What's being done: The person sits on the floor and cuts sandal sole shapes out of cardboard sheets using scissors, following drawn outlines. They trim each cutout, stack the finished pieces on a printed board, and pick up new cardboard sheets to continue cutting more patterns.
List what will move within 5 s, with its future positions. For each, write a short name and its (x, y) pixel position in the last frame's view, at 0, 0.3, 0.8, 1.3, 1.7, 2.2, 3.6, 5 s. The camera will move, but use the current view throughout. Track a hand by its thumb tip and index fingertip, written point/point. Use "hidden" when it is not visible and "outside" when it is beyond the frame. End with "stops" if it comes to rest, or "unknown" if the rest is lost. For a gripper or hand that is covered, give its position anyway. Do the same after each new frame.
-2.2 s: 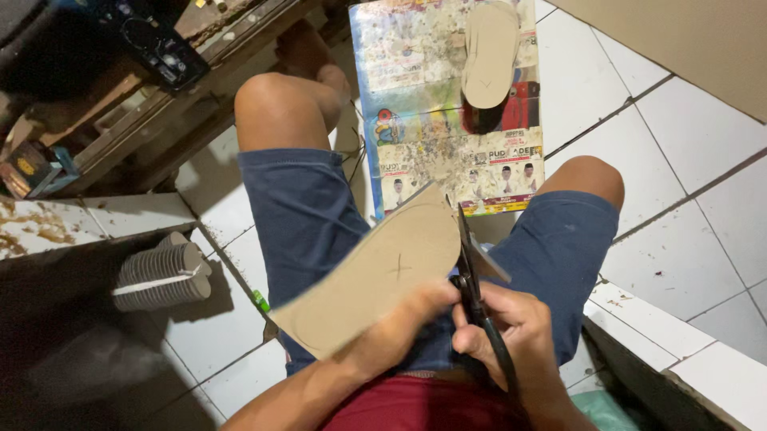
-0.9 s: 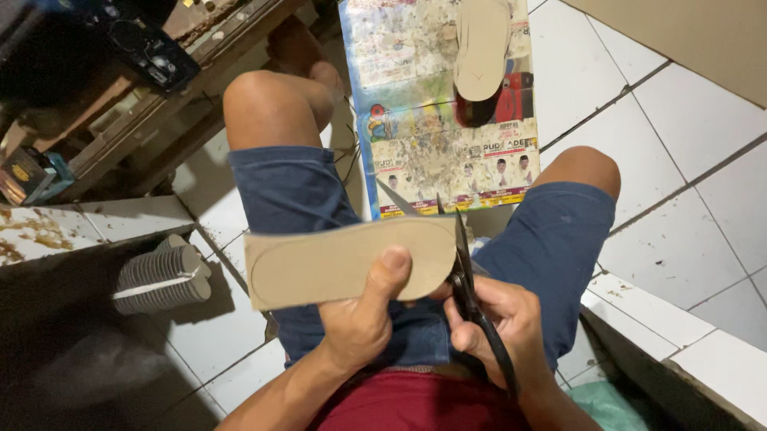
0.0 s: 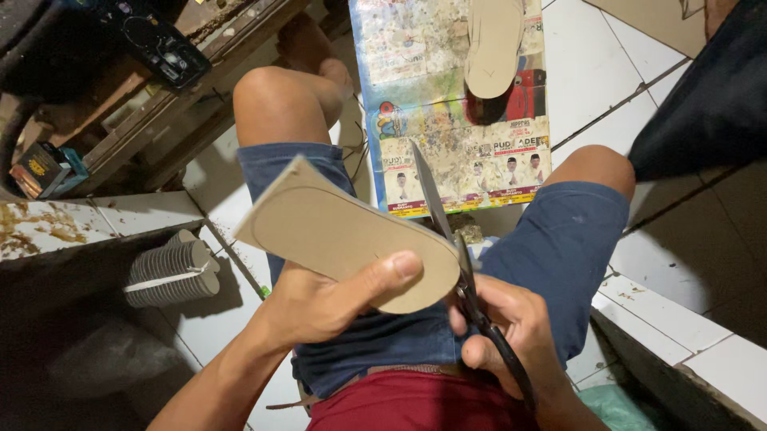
black scissors: (472, 302) (470, 312) (469, 315) (480, 326) (494, 335) (495, 323) (485, 318) (474, 304)
cardboard sole cutout with grey back: (348, 239) (358, 214) (378, 234) (403, 257) (427, 283) (442, 301) (431, 339) (374, 300)
left hand: (406, 263)/(415, 260) (385, 236)/(392, 231) (385, 241)/(392, 255) (405, 259)/(414, 270) (427, 282)/(445, 285) (418, 268)/(438, 246) (433, 285)/(455, 280) (419, 272)/(447, 281)
right hand: (470, 351)/(444, 307) (457, 373)/(450, 326) (466, 369)/(448, 319) (444, 333)/(448, 316) (451, 332)/(449, 304) (462, 322)/(457, 302) (454, 331)/(448, 298) (471, 336)/(444, 285)

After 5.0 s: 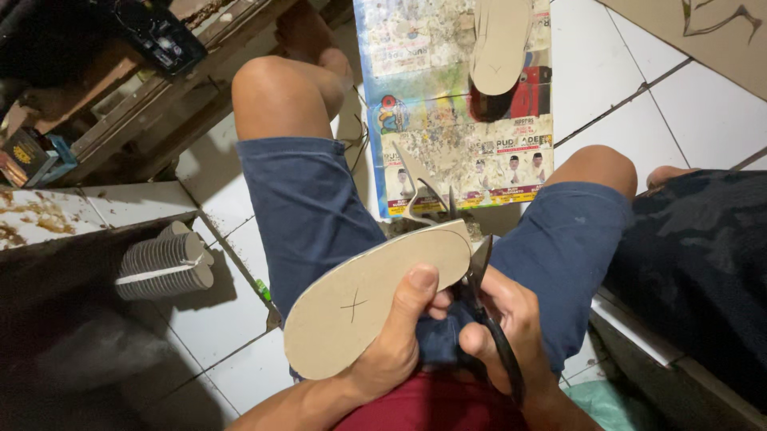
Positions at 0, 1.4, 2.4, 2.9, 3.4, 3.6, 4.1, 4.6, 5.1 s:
black scissors: (476, 305) (475, 311) (521, 281) (511, 261) (494, 282) (501, 247) (499, 244) (500, 245) (515, 253)
cardboard sole cutout with grey back: (375, 299) (349, 251) (451, 270) (439, 239) (450, 257) (438, 251) (456, 242) (487, 283) (460, 244)
left hand: (421, 273)/(449, 281) (409, 270)/(411, 296) (429, 236)/(439, 192) (410, 238)/(426, 222) (422, 248)/(439, 242) (412, 247)/(429, 234) (434, 254)/(444, 235) (462, 278)/(462, 216) (444, 248)/(447, 227)
right hand: (474, 339)/(445, 285) (477, 356)/(443, 305) (484, 314)/(473, 285) (484, 274)/(474, 267) (461, 287)/(467, 284) (485, 257)/(481, 278) (493, 255)/(477, 273) (495, 283)/(461, 256) (486, 264)/(471, 253)

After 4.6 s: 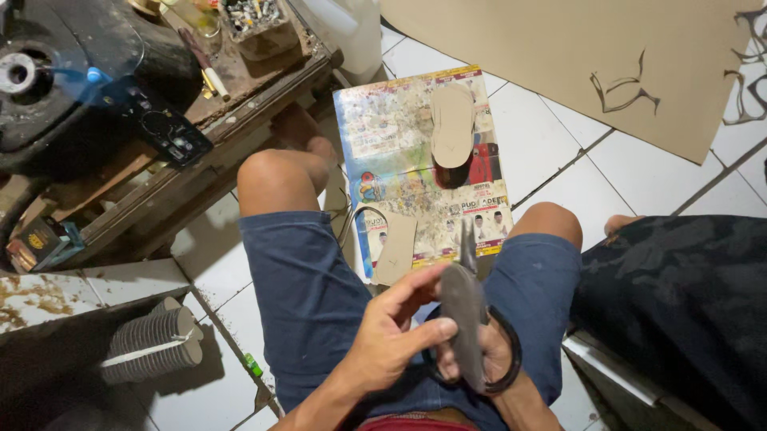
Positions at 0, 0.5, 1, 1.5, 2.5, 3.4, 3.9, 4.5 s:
black scissors: (477, 293) (493, 301) (485, 301) (469, 334) (625, 279) (468, 224) (464, 227) (465, 273)
cardboard sole cutout with grey back: (463, 323) (437, 292) (428, 284) (390, 293) (527, 233) (446, 140) stops
cardboard piece with drawn sole outline: (394, 245) (394, 245) (394, 245) (394, 245) (394, 245) (394, 236) (419, 239) (312, 289)
left hand: (443, 324)/(437, 267) (425, 298)/(426, 279) (418, 285)/(425, 274) (398, 331)/(413, 324) (396, 271)/(407, 261) (425, 244)/(395, 214) (393, 216)/(387, 201) (387, 272)/(389, 246)
right hand: (476, 329)/(444, 307) (468, 314)/(453, 305) (455, 319)/(446, 308) (482, 384)/(455, 355) (577, 260)/(563, 257) (438, 220)/(443, 223) (433, 227)/(443, 224) (464, 284)/(450, 295)

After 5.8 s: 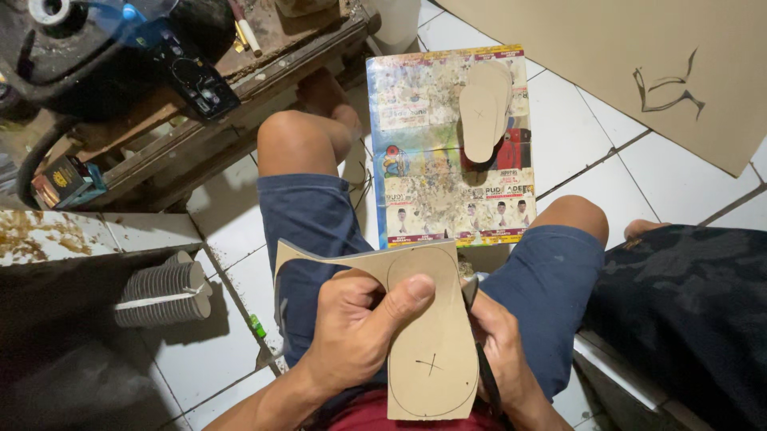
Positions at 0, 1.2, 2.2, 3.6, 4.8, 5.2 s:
black scissors: (482, 353) (476, 346) (467, 335) (463, 317) stops
cardboard piece with drawn sole outline: (429, 329) (429, 338) (420, 339) (419, 315) stops
left hand: (418, 288)/(436, 285) (423, 296)/(440, 301) (415, 299)/(435, 293) (417, 286)/(431, 272) stops
right hand: (441, 324)/(434, 293) (442, 343)/(438, 323) (445, 347)/(436, 322) (445, 327)/(434, 308) stops

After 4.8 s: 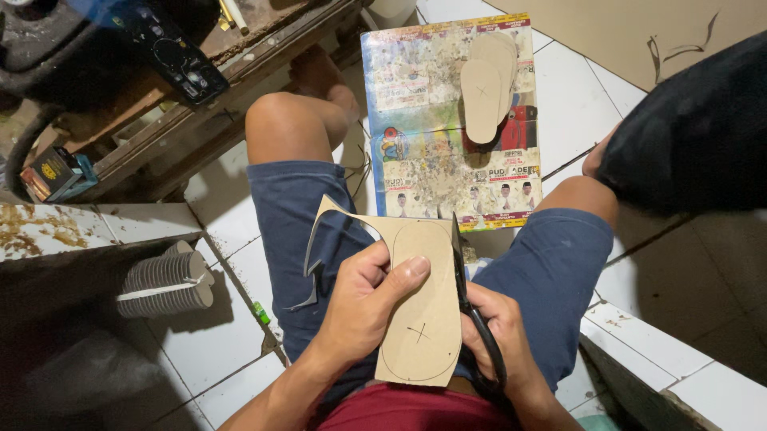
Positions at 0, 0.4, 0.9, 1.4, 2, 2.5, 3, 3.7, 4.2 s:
black scissors: (465, 302) (464, 301) (466, 302) (487, 315) (474, 318) (473, 322) (468, 324) (473, 325) (472, 315)
cardboard piece with drawn sole outline: (421, 299) (419, 300) (419, 300) (427, 318) (423, 318) (420, 323) (405, 332) (392, 326) (369, 286)
left hand: (418, 266)/(432, 256) (418, 265)/(434, 258) (418, 264)/(435, 257) (421, 279)/(442, 275) (427, 291)/(433, 294) (427, 295)/(438, 294) (421, 303)/(402, 325) (423, 300)/(380, 320) (447, 289)/(438, 265)
right hand: (447, 311)/(437, 294) (447, 310)/(438, 293) (448, 309)/(438, 291) (469, 340)/(437, 301) (462, 353)/(438, 283) (456, 356)/(436, 287) (460, 366)/(451, 315) (479, 371)/(437, 311) (465, 347)/(446, 310)

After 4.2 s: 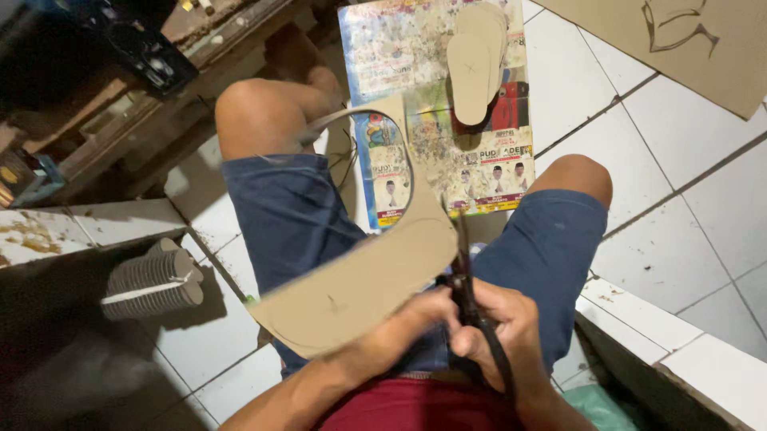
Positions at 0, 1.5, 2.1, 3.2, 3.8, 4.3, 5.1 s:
black scissors: (467, 305) (464, 306) (469, 309) (464, 317) (486, 343) (480, 321) (473, 325)
cardboard piece with drawn sole outline: (360, 285) (339, 240) (346, 233) (381, 231) (404, 265) (418, 291) (425, 327)
left hand: (441, 285)/(431, 258) (390, 260)/(391, 280) (398, 267)/(397, 269) (400, 251)/(407, 245) (424, 273)/(436, 274) (411, 270)/(425, 273) (415, 289)/(434, 279)
right hand: (461, 341)/(441, 300) (464, 353)/(430, 297) (471, 358)/(443, 301) (450, 367)/(450, 331) (442, 336)/(447, 319) (450, 328)/(449, 319) (439, 334)/(436, 310)

